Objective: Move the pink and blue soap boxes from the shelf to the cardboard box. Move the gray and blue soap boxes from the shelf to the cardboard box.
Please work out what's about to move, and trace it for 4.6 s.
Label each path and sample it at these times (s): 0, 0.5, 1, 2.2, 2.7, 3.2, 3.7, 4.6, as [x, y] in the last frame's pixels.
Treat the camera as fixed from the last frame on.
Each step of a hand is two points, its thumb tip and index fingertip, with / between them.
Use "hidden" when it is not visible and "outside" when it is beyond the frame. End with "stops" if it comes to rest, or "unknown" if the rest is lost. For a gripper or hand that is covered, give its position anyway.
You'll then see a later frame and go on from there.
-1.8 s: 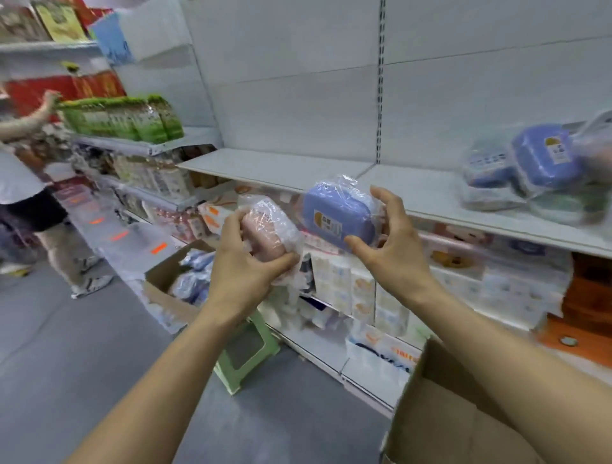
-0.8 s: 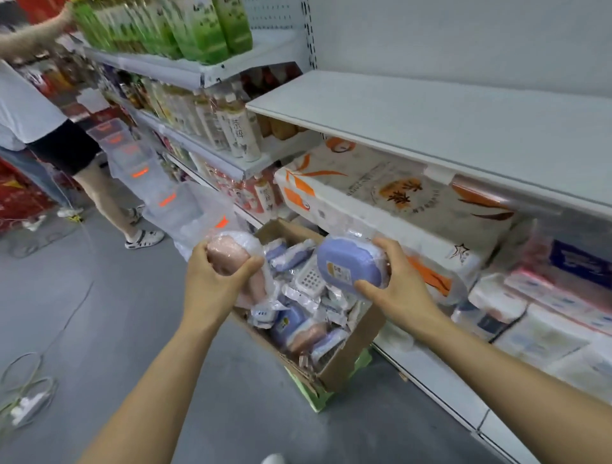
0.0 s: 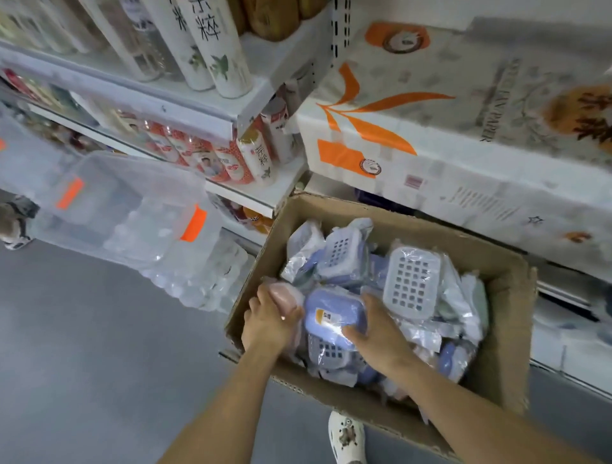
pink soap box: [286, 304] [270, 309] stops
blue soap box: [335, 315] [353, 335] stops
left hand: [301, 304]/[261, 283] [400, 309]/[361, 249] unknown
right hand: [343, 325]/[359, 292] [433, 336]/[444, 276] unknown

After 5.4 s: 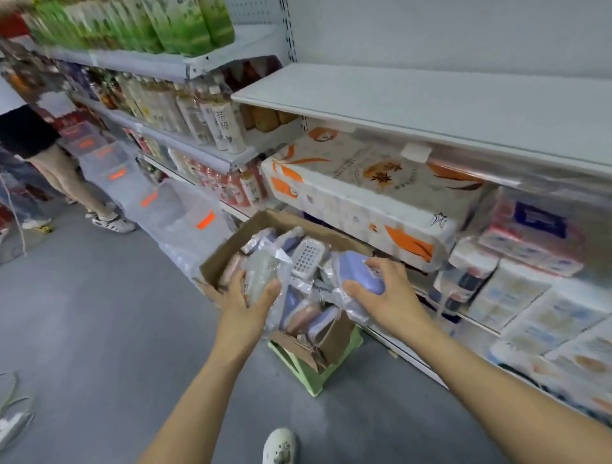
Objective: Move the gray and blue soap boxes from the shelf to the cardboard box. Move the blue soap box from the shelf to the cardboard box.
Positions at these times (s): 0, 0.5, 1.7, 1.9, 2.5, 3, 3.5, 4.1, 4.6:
gray soap box: [260, 276] [289, 285] hidden hidden hidden hidden hidden hidden hidden
blue soap box: [360, 275] [317, 291] hidden hidden hidden hidden hidden hidden hidden
left hand: [278, 278]/[251, 264] [292, 288]/[284, 267] unknown
right hand: [346, 284]/[363, 262] [305, 285]/[330, 281] unknown

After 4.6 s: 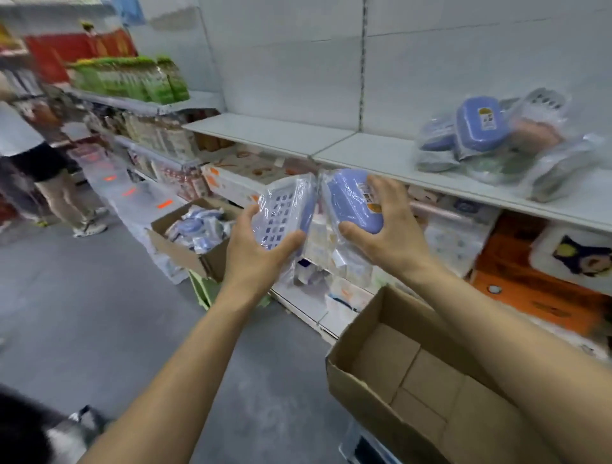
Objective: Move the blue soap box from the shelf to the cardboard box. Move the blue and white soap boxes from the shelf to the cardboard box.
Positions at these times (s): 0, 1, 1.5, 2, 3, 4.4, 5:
blue soap box with white slotted base: [285, 212] [130, 191] [192, 197] [206, 207] hidden hidden [206, 208]
blue soap box: [355, 201] [202, 181] [213, 202] [215, 212] hidden hidden [219, 214]
blue soap box with white slotted base: [437, 134] [437, 134] [437, 134] [437, 134] [437, 134] [392, 108] [274, 140]
blue soap box: [481, 123] [481, 123] [481, 123] [481, 123] [481, 123] [441, 108] [307, 129]
left hand: [300, 228]/[260, 201] [132, 187]/[118, 186] [190, 192]/[185, 192] [204, 203]/[204, 202] [251, 152]/[262, 129] [389, 120]/[387, 91] [272, 148]/[264, 127]
right hand: [340, 223]/[364, 179] [191, 184]/[205, 171] [200, 196]/[219, 197] [209, 206]/[222, 205] [270, 162]/[286, 142] [405, 116]/[454, 105] [286, 139]/[316, 122]

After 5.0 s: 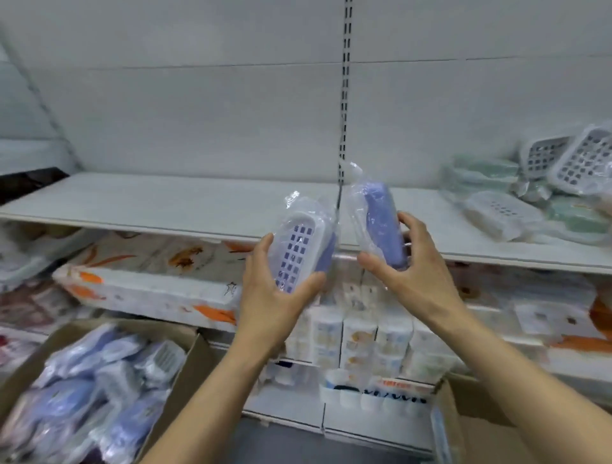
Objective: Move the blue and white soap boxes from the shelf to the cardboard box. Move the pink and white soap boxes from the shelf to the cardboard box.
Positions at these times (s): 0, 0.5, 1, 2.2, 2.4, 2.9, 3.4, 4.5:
blue soap box with white slotted base: [301, 249] [68, 350] [95, 386] hidden hidden hidden hidden [106, 397]
blue soap box: [381, 225] [106, 321] [134, 379] hidden hidden hidden hidden hidden
white slotted soap box: [502, 213] [502, 213] [502, 213] [502, 213] [502, 213] [505, 204] [465, 216] outside
pink soap box: outside outside outside outside outside outside [587, 199] [50, 357]
left hand: [323, 274]/[275, 230] [84, 355]/[67, 352] [108, 389]/[106, 380] [459, 264]/[441, 213] [517, 238]/[494, 189] [548, 223]/[481, 181] [489, 248]/[460, 194] [11, 415]/outside
right hand: [358, 255]/[393, 211] [108, 333]/[142, 322] [135, 383]/[164, 375] [489, 273]/[507, 232] [575, 247]/[607, 209] [600, 212]/outside [570, 226]/outside [32, 386]/[88, 350]

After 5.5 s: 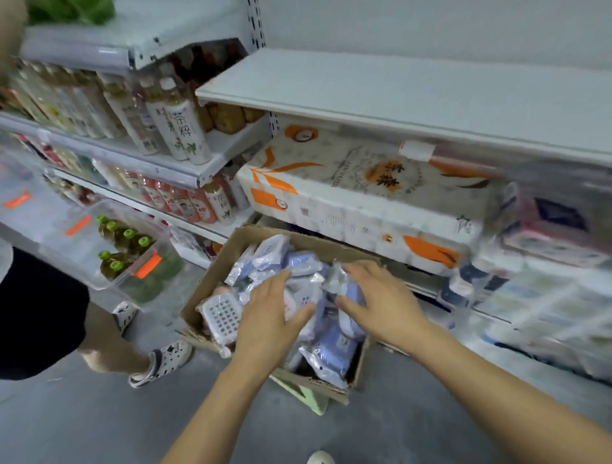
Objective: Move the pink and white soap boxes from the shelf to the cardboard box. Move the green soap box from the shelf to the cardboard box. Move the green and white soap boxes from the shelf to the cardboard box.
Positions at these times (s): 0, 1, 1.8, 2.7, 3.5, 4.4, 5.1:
green soap box: outside outside outside outside [289, 265] hidden hidden
green soap box: outside outside outside outside [328, 260] hidden hidden
left hand: [313, 304]/[289, 267] outside outside outside [301, 275]/[285, 258] outside outside

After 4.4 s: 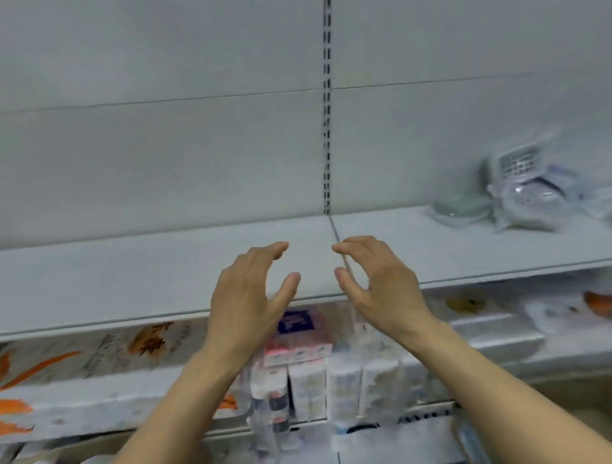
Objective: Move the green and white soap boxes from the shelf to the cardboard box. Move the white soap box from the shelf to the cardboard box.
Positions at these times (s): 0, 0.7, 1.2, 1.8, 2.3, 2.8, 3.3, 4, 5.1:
green soap box: [461, 208] [468, 205] [441, 218] [138, 368] outside outside hidden hidden hidden
gray soap box with white slotted base: [534, 204] [523, 207] [511, 215] [217, 331] outside outside outside hidden hidden
white slotted soap box: [517, 164] [517, 164] [517, 164] [517, 164] [517, 164] [517, 164] [517, 164] [517, 164] [531, 163]
left hand: [296, 273]/[286, 243] [491, 214]/[457, 179] [472, 230]/[432, 208] [151, 409]/[80, 370] outside outside outside [348, 276]/[310, 227] [533, 168]/[522, 136]
right hand: [340, 269]/[335, 249] [533, 228]/[542, 181] [515, 235]/[524, 202] [188, 367]/[213, 316] outside outside outside [388, 275]/[391, 220] outside

